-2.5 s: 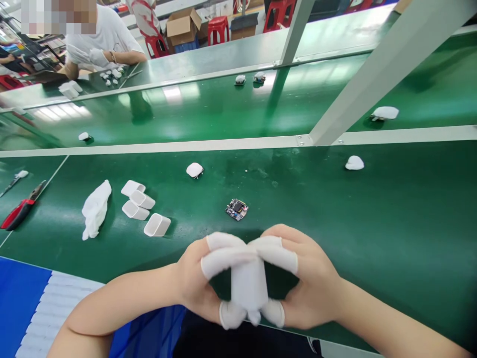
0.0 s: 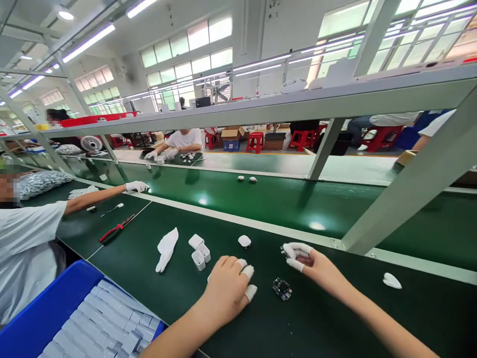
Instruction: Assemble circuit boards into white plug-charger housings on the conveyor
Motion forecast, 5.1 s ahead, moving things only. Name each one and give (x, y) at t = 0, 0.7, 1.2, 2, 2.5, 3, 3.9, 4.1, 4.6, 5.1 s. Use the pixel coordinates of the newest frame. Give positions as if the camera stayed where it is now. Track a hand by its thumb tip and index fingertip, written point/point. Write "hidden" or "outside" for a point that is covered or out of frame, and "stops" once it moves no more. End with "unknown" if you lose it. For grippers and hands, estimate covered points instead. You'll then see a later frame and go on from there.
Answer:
white charger housing: hidden (244, 274) (288, 282) (299, 326) (297, 320) (296, 316) (296, 317) (294, 315) (300, 317) (304, 317)
circuit board with white plug cap: hidden (299, 302) (307, 308) (319, 308) (322, 312) (329, 305) (308, 313) (301, 310) (323, 304) (321, 307)
left hand: (248, 288)/(248, 275) (242, 289)/(241, 276) (289, 299)/(287, 272) (303, 345)/(303, 317) (301, 339)/(298, 308) (296, 332)/(302, 304) (297, 329)/(301, 307) (298, 329)/(299, 308) (303, 339)/(303, 293) (310, 349)/(320, 312)

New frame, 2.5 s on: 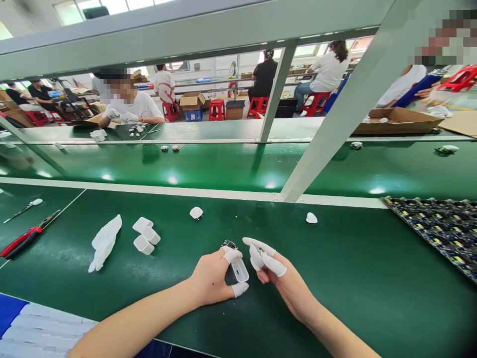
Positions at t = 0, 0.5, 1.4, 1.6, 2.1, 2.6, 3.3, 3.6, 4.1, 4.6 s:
circuit board with white plug cap: (257, 258) (263, 249) (247, 261) (242, 260) (258, 251) (256, 255) (252, 255) (252, 253) (252, 254) (247, 261)
left hand: (241, 284)/(241, 258) (237, 280)/(244, 255) (239, 277)/(243, 257) (240, 277)/(241, 259) (243, 285)/(243, 246) (246, 292)/(252, 261) (240, 292)/(250, 258) (238, 285)/(247, 249) (238, 293)/(248, 252) (238, 279)/(242, 240)
right hand: (260, 252)/(245, 243) (267, 235)/(252, 246) (247, 257)/(240, 244) (244, 272)/(237, 247) (266, 245)/(250, 235) (265, 252)/(248, 239) (255, 259)/(247, 241) (253, 256)/(247, 240) (251, 263)/(250, 240) (248, 271)/(246, 248)

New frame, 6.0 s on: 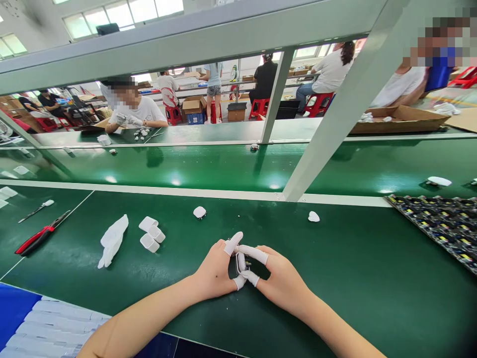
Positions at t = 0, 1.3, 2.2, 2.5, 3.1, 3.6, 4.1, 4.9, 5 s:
white charger housing: (239, 263) (238, 256) (235, 252) (234, 256) (234, 249) (238, 256) stops
circuit board with white plug cap: (243, 263) (241, 264) (243, 262) (246, 263) (259, 263) (250, 260) (245, 258) stops
left hand: (239, 275)/(243, 233) (237, 266)/(236, 238) (234, 263)/(235, 239) (234, 262)/(236, 243) (233, 258)/(234, 241) (239, 266)/(242, 247) stops
right hand: (252, 271)/(237, 250) (249, 270)/(241, 257) (253, 271)/(244, 258) (255, 272)/(249, 259) (263, 270)/(260, 260) (256, 268)/(251, 249) (254, 265)/(248, 246) (253, 263)/(241, 239) (253, 263)/(242, 240)

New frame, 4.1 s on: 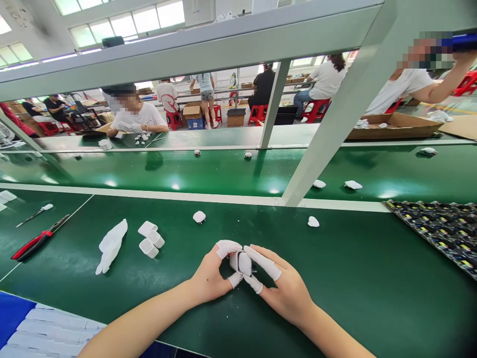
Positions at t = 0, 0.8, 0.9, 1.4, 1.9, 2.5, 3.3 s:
left hand: (238, 273)/(243, 251) (237, 271)/(242, 250) (237, 271)/(242, 251) (234, 264)/(239, 245) (235, 271)/(243, 251) (240, 275)/(243, 251) (244, 278)/(241, 254)
right hand: (253, 271)/(247, 252) (253, 269)/(241, 244) (253, 269)/(242, 246) (254, 267)/(246, 247) (254, 269)/(243, 249) (252, 269)/(243, 252) (245, 270)/(245, 240)

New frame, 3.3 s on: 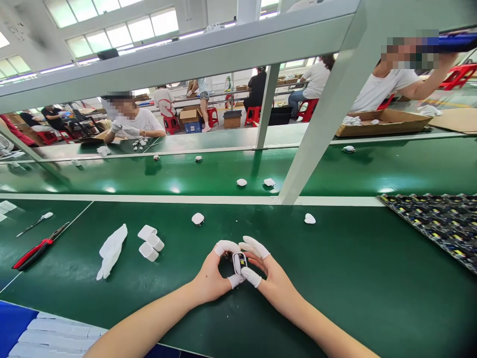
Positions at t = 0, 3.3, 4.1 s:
white charger housing: (238, 264) (255, 294) (255, 286)
left hand: (243, 276)/(239, 253) (237, 323)/(235, 309) (241, 318)/(259, 305)
right hand: (243, 268)/(243, 239) (253, 296)/(241, 285) (246, 292)/(241, 279)

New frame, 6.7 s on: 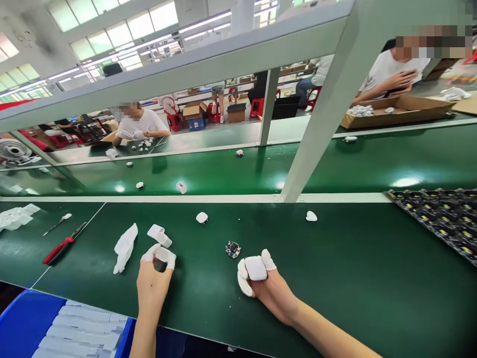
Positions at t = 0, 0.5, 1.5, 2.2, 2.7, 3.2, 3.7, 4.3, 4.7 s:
white charger housing: (163, 256) (241, 278) (227, 261) (228, 274) (228, 272) (228, 275) (226, 280) hidden hidden
circuit board with white plug cap: (256, 268) (264, 254) (233, 259) (232, 258) (234, 257) (235, 258) (231, 260) (231, 266) (230, 268)
left hand: (171, 257)/(159, 247) (245, 289)/(248, 277) (242, 289)/(240, 266) (245, 290)/(239, 264) (244, 286)/(240, 262) (243, 286)/(241, 264) (249, 295)/(244, 264) (253, 295)/(250, 268) (254, 295)/(250, 269)
right hand: (264, 248)/(247, 279) (274, 242)/(267, 274) (249, 268)/(237, 289) (244, 272)/(236, 289) (247, 269)/(240, 288) (245, 270)/(234, 286) (244, 271)/(239, 293) (237, 278)/(234, 297) (234, 279)/(235, 295)

